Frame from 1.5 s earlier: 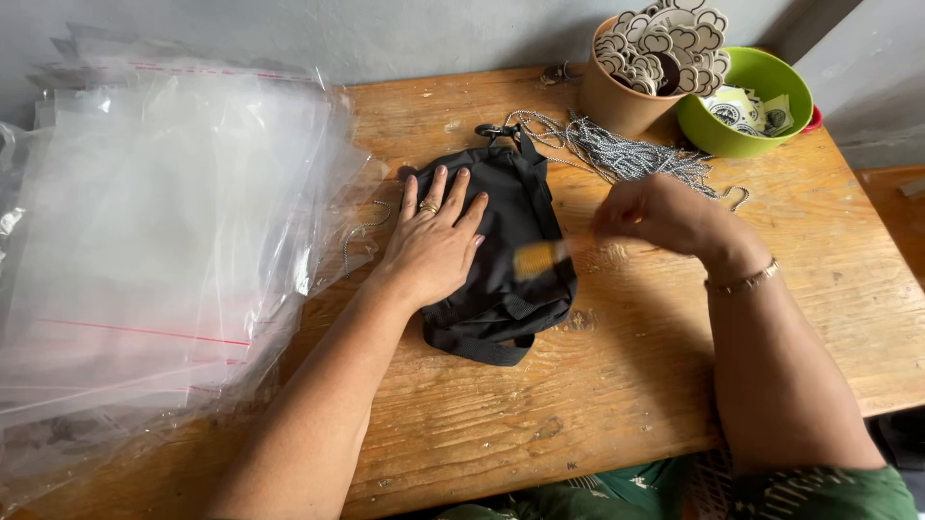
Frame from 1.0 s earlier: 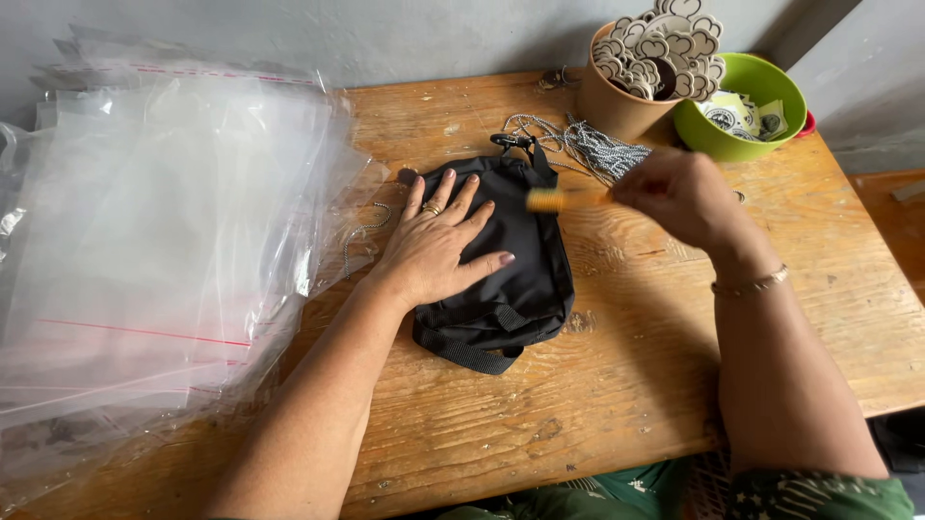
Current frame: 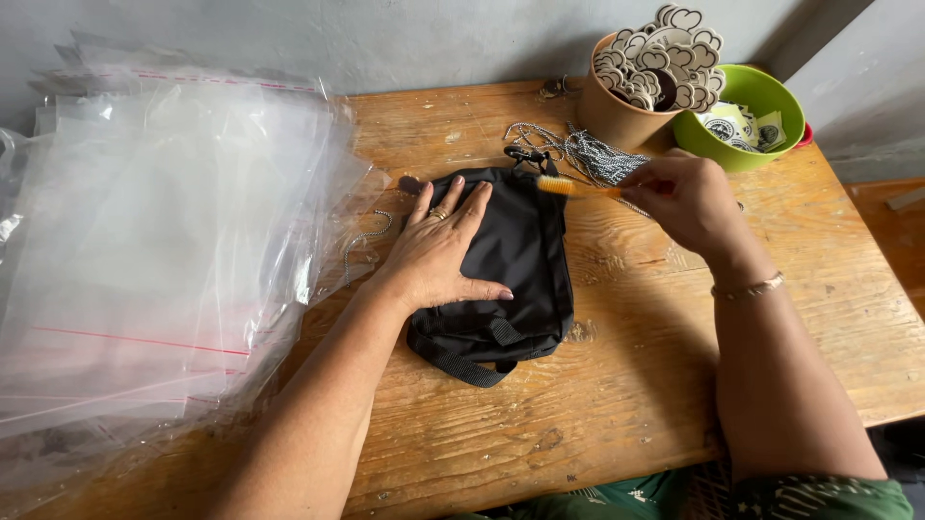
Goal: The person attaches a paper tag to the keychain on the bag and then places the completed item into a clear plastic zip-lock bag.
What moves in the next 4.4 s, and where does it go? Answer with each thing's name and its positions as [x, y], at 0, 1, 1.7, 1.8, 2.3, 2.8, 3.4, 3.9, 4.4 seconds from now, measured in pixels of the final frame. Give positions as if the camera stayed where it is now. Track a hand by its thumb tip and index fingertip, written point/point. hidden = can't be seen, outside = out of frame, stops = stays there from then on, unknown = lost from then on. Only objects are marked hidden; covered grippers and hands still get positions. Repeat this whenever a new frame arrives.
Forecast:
black zippered pouch with strap: [488, 266] [491, 266] [497, 265] [497, 268] [500, 271] [493, 265] [493, 263] [493, 264] [494, 290]
orange toothbrush: [598, 191] [573, 196] [502, 206] [526, 201] [521, 202] [597, 177] [581, 201] [599, 196] [631, 181]
left hand: [510, 298]/[489, 188] [511, 298]/[490, 187] [503, 255]/[435, 183] [501, 254]/[432, 186] [510, 251]/[440, 185] [548, 277]/[499, 214] [544, 304]/[460, 198] [546, 299]/[492, 206] [548, 274]/[494, 255]
right hand: [625, 198]/[623, 183] [598, 202]/[599, 190] [532, 223]/[515, 209] [561, 210]/[542, 206] [561, 217]/[534, 201] [644, 191]/[624, 175] [627, 205]/[603, 196] [644, 201]/[624, 188] [677, 189]/[654, 175]

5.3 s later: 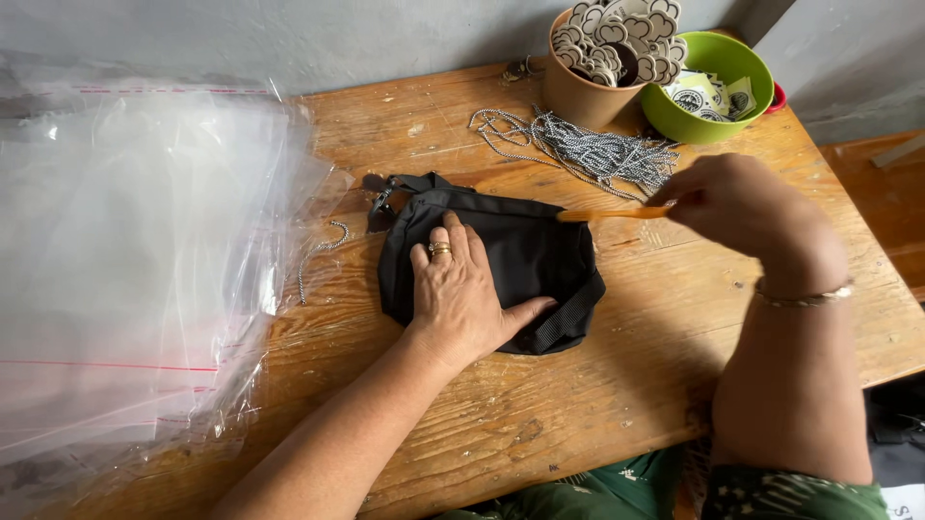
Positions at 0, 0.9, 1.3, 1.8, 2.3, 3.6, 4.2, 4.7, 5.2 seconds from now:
black zippered pouch with strap: [491, 270] [495, 267] [493, 268] [494, 261] [497, 265] [487, 272] [469, 263] [474, 254] [473, 253]
orange toothbrush: [619, 214] [579, 193] [565, 185] [591, 173] [573, 177] [563, 196] [544, 224] [549, 261] [586, 198]
left hand: [552, 308]/[466, 228] [522, 290]/[473, 248] [527, 288]/[486, 246] [527, 278]/[459, 214] [536, 275]/[457, 221] [530, 280]/[447, 225] [536, 286]/[438, 200] [530, 297]/[442, 205] [527, 298]/[443, 203]
right hand: [669, 210]/[650, 203] [627, 192]/[605, 191] [610, 184]/[588, 179] [626, 187]/[612, 181] [604, 194]/[590, 182] [617, 210]/[584, 198] [594, 225]/[572, 220] [596, 249]/[569, 253] [638, 197]/[612, 190]

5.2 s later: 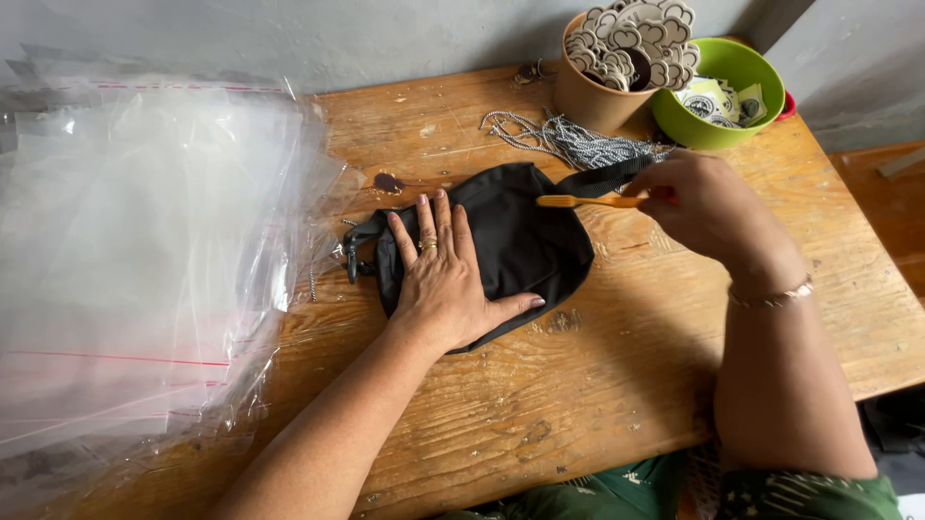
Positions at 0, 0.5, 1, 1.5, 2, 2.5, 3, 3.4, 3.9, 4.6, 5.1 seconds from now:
black zippered pouch with strap: [484, 254] [488, 255] [488, 256] [519, 254] [481, 256] [469, 268] [478, 267] [481, 262] [479, 250] [484, 276] [483, 284]
orange toothbrush: [597, 201] [597, 174] [543, 200] [623, 131] [447, 252] [495, 201] [562, 169] [605, 144] [504, 217] [474, 245] [490, 191]
left hand: [537, 299]/[454, 204] [541, 302]/[457, 194] [480, 229]/[441, 182] [443, 237]/[426, 219] [404, 158]/[416, 184] [404, 153]/[451, 186] [415, 161]/[451, 229] [441, 195]/[457, 180] [514, 285]/[470, 228] [531, 307]/[517, 281] [530, 298]/[518, 284]
right hand: [649, 201]/[623, 193] [632, 179]/[614, 167] [542, 223]/[576, 179] [567, 198]/[575, 168] [494, 268]/[474, 253] [545, 209]/[516, 195] [603, 169]/[586, 161] [643, 159]/[629, 142] [550, 227]/[522, 217] [521, 239]/[495, 232] [530, 191]/[513, 188]

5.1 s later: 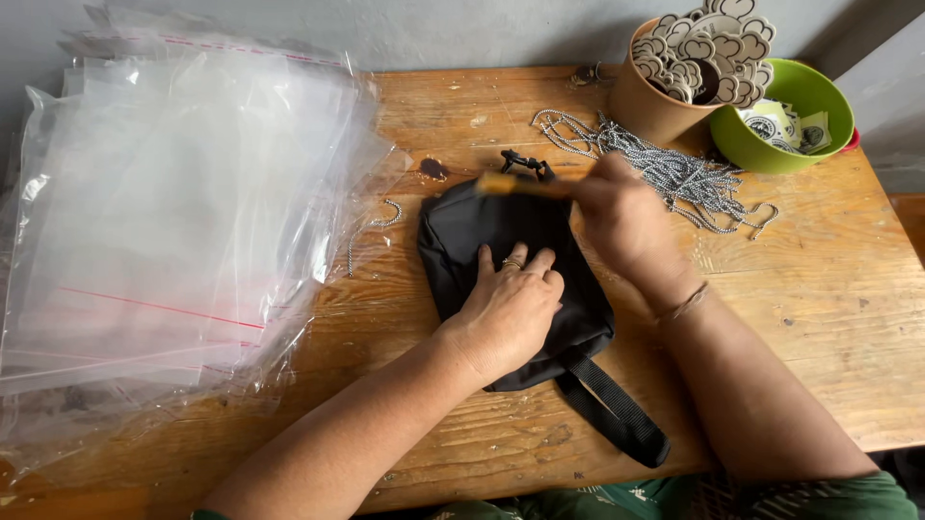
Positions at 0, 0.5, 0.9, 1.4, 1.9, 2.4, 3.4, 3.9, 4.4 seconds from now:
black zippered pouch with strap: [516, 282] [517, 281] [511, 278] [504, 279] [509, 280] [508, 279] [552, 238] [570, 223] [547, 265]
orange toothbrush: [535, 189] [531, 192] [527, 220] [496, 235] [535, 180] [507, 214] [664, 119] [796, 153] [615, 186]
left hand: [563, 301]/[550, 286] [564, 302]/[553, 283] [547, 307]/[540, 288] [570, 317]/[589, 291] [569, 330]/[596, 305] [570, 334]/[600, 307] [522, 222]/[534, 220] [500, 217]/[510, 201] [497, 243]/[493, 213]
right hand: [576, 194]/[559, 189] [571, 202]/[553, 197] [567, 224]/[547, 213] [542, 228]/[512, 225] [571, 193]/[548, 183] [551, 219]/[517, 217] [644, 159]/[631, 133] [656, 193]/[680, 148] [594, 211]/[602, 191]

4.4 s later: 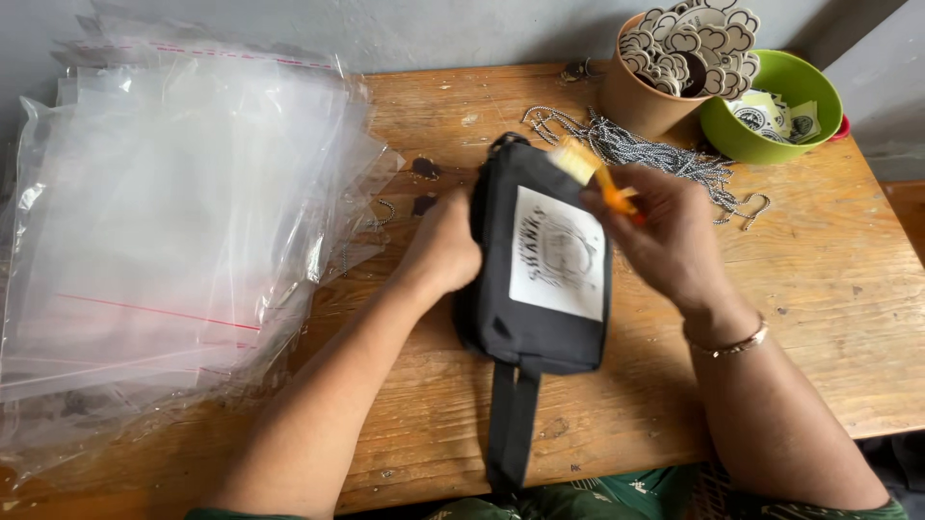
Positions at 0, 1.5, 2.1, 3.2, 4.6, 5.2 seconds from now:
black zippered pouch with strap: [538, 260] [536, 218] [533, 213] [527, 232] [526, 269] [525, 261]
orange toothbrush: [601, 179] [615, 141] [625, 133] [567, 163] [568, 166] [534, 187]
left hand: [488, 239]/[483, 209] [464, 145]/[477, 178] [462, 130]/[477, 170] [459, 161]/[472, 182] [503, 226]/[517, 187] [502, 219]/[512, 168]
right hand: [582, 205]/[589, 184] [573, 204]/[598, 140] [585, 192]/[616, 130] [565, 212]/[604, 149] [585, 166]/[590, 154] [557, 181]/[563, 176]

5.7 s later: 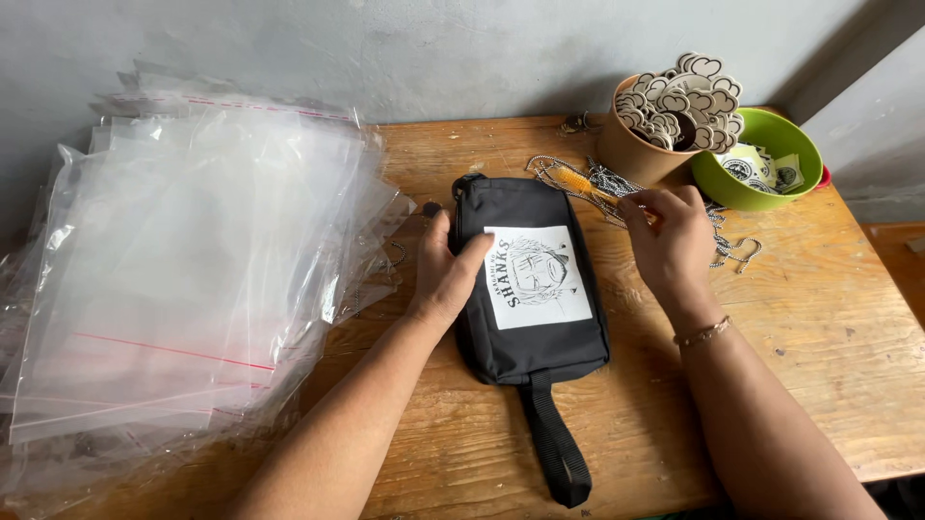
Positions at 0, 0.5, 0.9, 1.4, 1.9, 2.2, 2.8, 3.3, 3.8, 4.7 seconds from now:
black zippered pouch with strap: [529, 282] [530, 280] [528, 275] [526, 289] [522, 313] [517, 309] [524, 318] [532, 308] [529, 296] [537, 303]
orange toothbrush: [601, 196] [607, 193] [591, 203] [553, 230] [527, 231] [606, 193] [586, 221] [628, 193] [556, 236] [599, 238]
left hand: [496, 234]/[482, 226] [466, 227]/[441, 185] [462, 220]/[451, 184] [472, 228]/[467, 190] [489, 231]/[469, 220] [489, 233]/[471, 231] [496, 244]/[482, 248] [476, 216]/[450, 220] [467, 210]/[447, 204] [491, 261]/[480, 257]
right hand: [623, 204]/[632, 201] [632, 213]/[628, 203] [612, 224]/[605, 208] [583, 244]/[572, 231] [564, 241]/[549, 229] [639, 213]/[630, 194] [614, 236]/[601, 218] [661, 217]/[656, 202] [588, 249]/[577, 236] [624, 245]/[618, 232]

